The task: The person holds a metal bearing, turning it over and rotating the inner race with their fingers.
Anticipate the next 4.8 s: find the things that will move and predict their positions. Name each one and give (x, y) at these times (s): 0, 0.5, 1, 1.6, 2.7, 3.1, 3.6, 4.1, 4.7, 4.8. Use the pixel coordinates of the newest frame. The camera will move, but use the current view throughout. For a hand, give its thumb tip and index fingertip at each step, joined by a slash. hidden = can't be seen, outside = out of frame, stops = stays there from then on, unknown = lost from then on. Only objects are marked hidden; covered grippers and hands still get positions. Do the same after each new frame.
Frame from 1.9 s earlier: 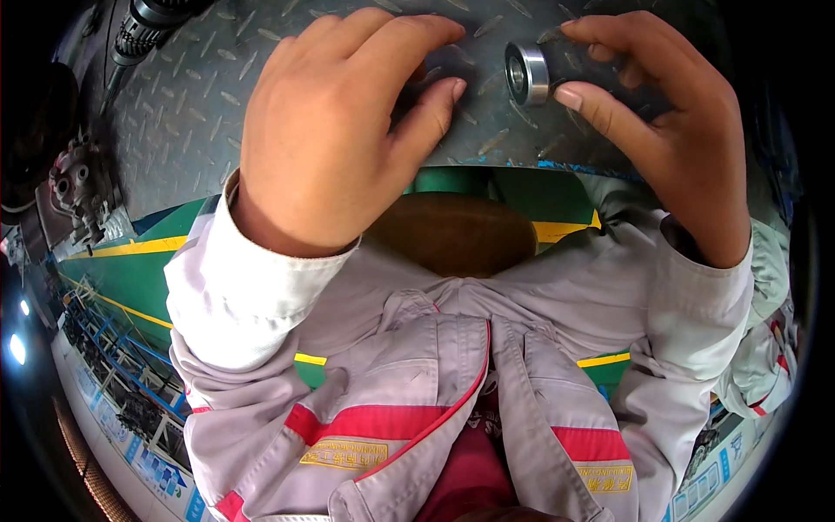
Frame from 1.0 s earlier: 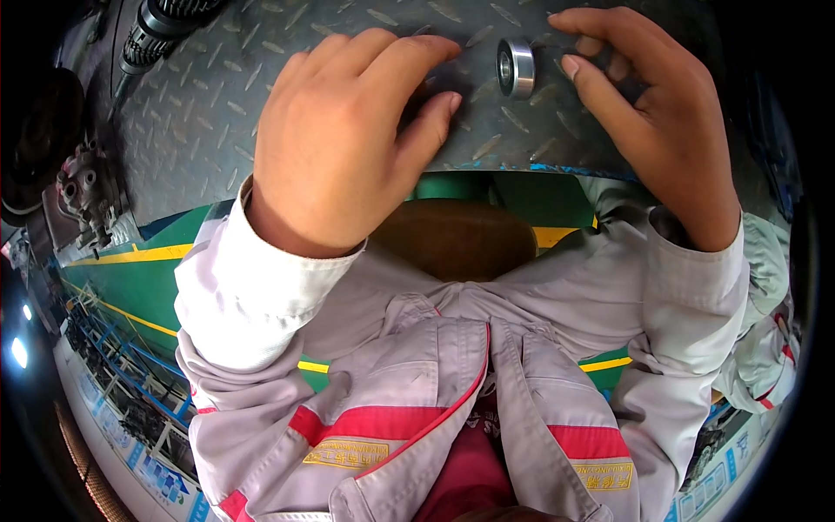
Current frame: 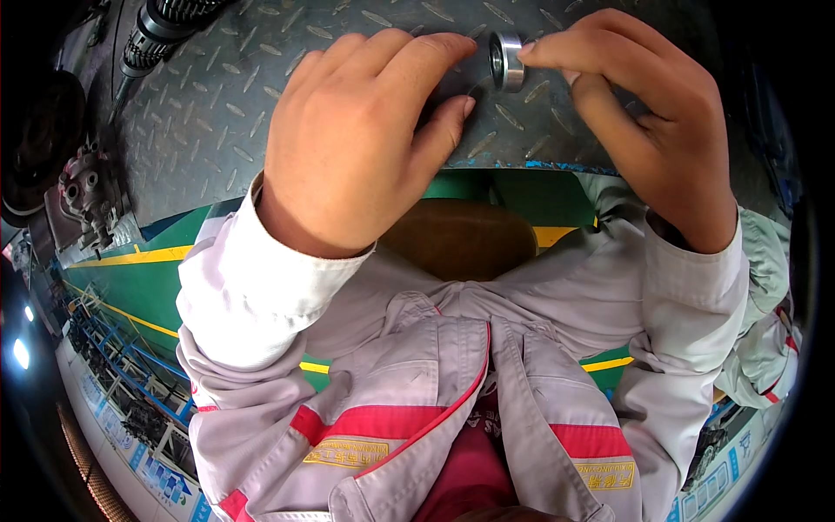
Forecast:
small metal ball bearing: (506, 61) (507, 72) (505, 56) (479, 113) (547, 43) (592, 6) outside outside (554, 102) (561, 97)
right hand: (574, 82)/(527, 37) (582, 77)/(535, 46) (583, 80)/(543, 47) (586, 77)/(567, 63) (604, 44)/(589, 7) (621, 30)/outside unknown

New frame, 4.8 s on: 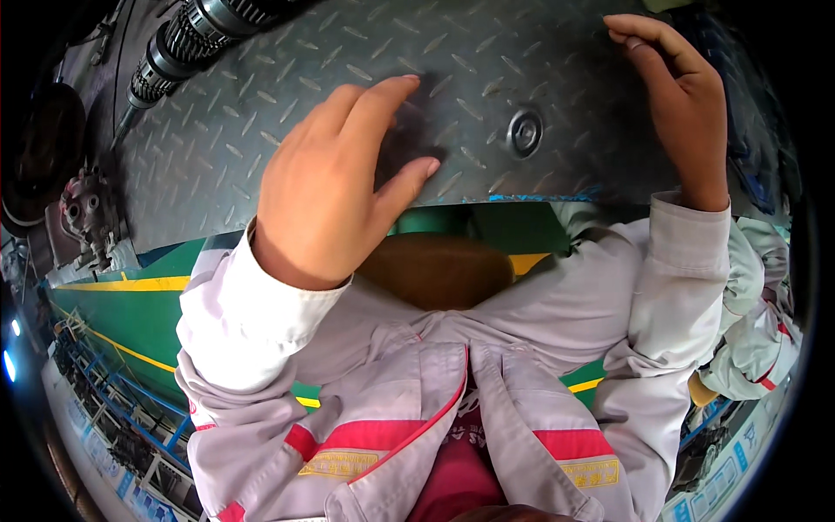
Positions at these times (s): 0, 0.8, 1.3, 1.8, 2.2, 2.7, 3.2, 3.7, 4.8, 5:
small metal ball bearing: (524, 132) (520, 101) (522, 114) (488, 141) (492, 114) (485, 117) (490, 122) (489, 124) (531, 24) (532, 19)
left hand: (415, 168)/(413, 84) (413, 164)/(421, 96) (413, 162)/(420, 100) (416, 164)/(422, 106) stops
right hand: (634, 43)/(611, 20) (528, 131)/(509, 83) (536, 136)/(514, 90) (524, 147)/(484, 119) (534, 120)/(496, 97) (530, 117)/(497, 88) (553, 108)/(526, 71) (524, 132)/(490, 106) (600, 42)/(572, 6) (591, 30)/outside

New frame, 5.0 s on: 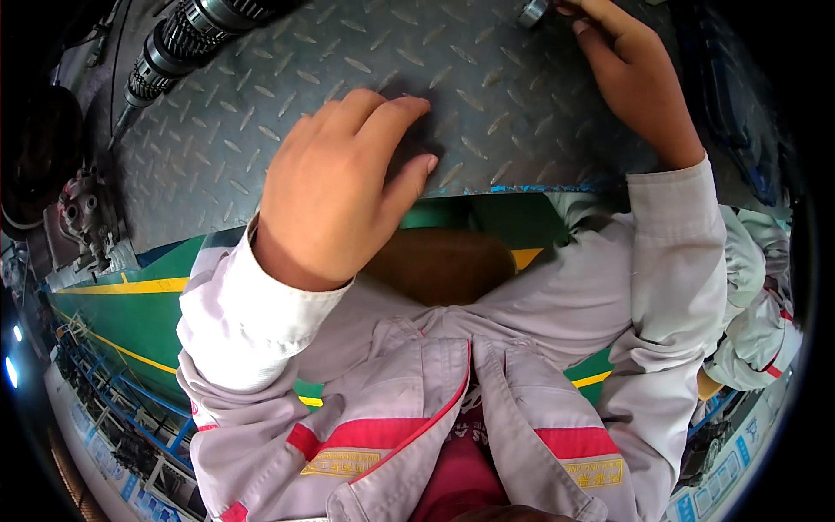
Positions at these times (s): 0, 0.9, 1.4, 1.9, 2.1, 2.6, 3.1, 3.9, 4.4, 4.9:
small metal ball bearing: (532, 12) (475, 12) (473, 8) (462, 74) (456, 94) (456, 80) (484, 58) (507, 27) stops
left hand: (415, 160)/(420, 109) (415, 159)/(419, 109) (413, 160)/(417, 110) (389, 143)/(389, 91) (397, 146)/(394, 96) (397, 148)/(398, 97) (404, 147)/(405, 97) stops
right hand: (591, 22)/outside (609, 39)/(580, 7) (495, 24)/outside (473, 80)/(459, 29) (465, 115)/(449, 71) (503, 118)/(469, 42) (542, 97)/(516, 24) (571, 52)/outside (576, 56)/(533, 2) (585, 43)/(540, 3)

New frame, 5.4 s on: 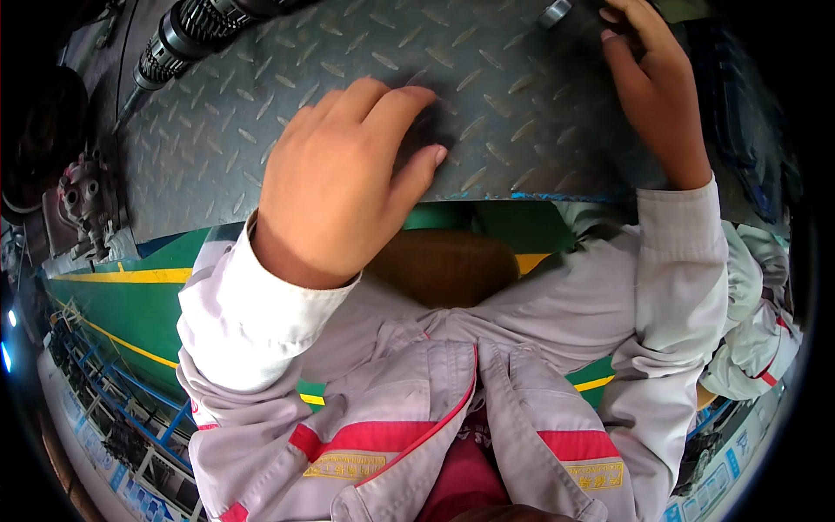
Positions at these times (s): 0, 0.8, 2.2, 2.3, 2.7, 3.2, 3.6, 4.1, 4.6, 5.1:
small metal ball bearing: (556, 13) outside (590, 18) (557, 19) (431, 147) (420, 149) (410, 156) (417, 147) (456, 116) (513, 67)
left hand: (423, 150)/(427, 99) (413, 159)/(412, 108) (405, 141)/(402, 92) (402, 140)/(398, 89) (371, 108)/(379, 72) (372, 112)/(380, 77) (376, 112)/(383, 80) (361, 110)/(382, 83) (347, 105)/(380, 81) (341, 103)/(375, 80)
right hand: (623, 47)/outside (643, 21)/outside (588, 35)/outside (583, 45)/(575, 1) (441, 164)/(433, 131) (448, 151)/(417, 127) (445, 154)/(406, 132) (463, 149)/(405, 112) (587, 88)/(552, 19) (634, 1)/outside

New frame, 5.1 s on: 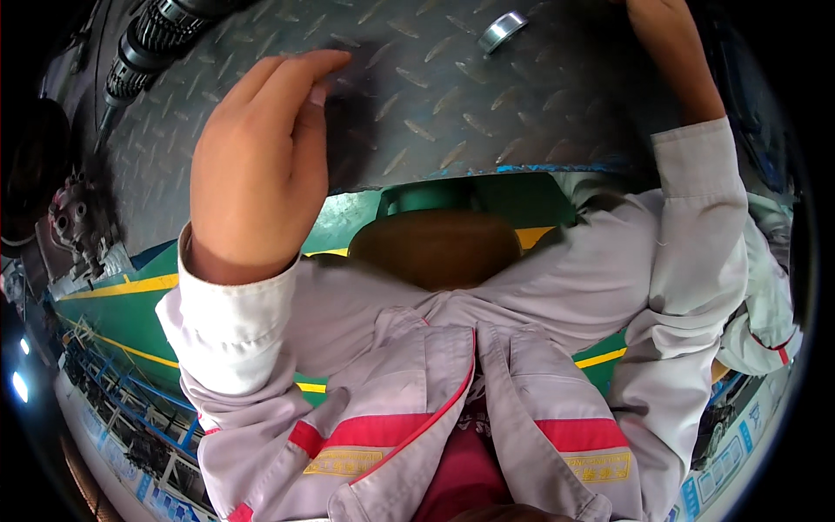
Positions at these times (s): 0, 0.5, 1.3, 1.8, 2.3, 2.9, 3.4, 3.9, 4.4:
small metal ball bearing: (501, 31) outside (626, 31) (610, 23) hidden hidden (423, 118) (419, 124) (419, 124)
left hand: (312, 84)/(348, 56) (309, 93)/(339, 66) (326, 97)/(349, 68) (343, 104)/(356, 68) (316, 91)/(329, 54) (311, 86)/(326, 53) (313, 95)/(332, 57) (311, 109)/(350, 64) (311, 111)/(357, 65)

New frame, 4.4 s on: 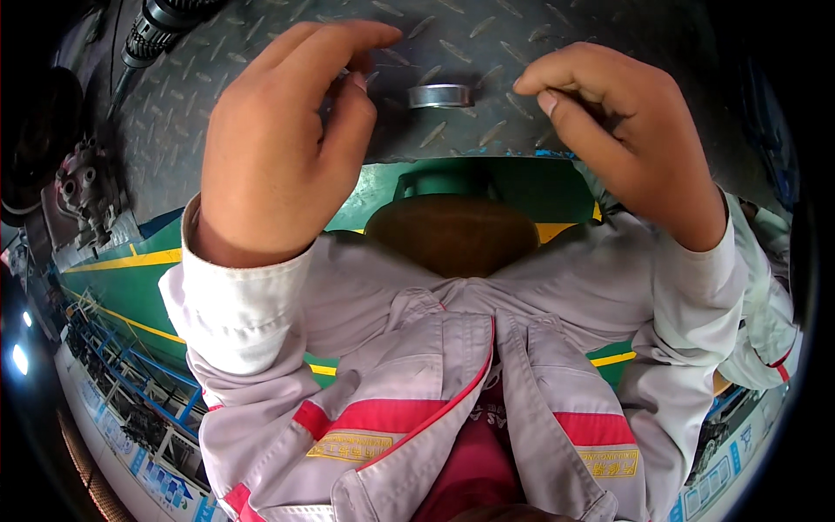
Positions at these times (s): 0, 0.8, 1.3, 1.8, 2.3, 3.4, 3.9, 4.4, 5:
small metal ball bearing: (440, 97) (447, 89) (483, 65) (548, 36) (535, 37) (455, 100) (510, 81) (593, 58) (657, 13)
left hand: (338, 81)/(388, 39) (335, 105)/(375, 85) (333, 103)/(373, 84) (339, 96)/(376, 81) (346, 94)/(378, 80) (341, 99)/(371, 77) (346, 93)/(377, 74) (359, 93)/(382, 78) (359, 94)/(378, 79)
right hand: (558, 99)/(533, 81) (537, 91)/(498, 70) (584, 43)/(557, 18) (594, 43)/(556, 10) (586, 46)/(550, 14) (497, 103)/(470, 58) (653, 38)/(636, 0) (670, 29)/(659, 1) unknown

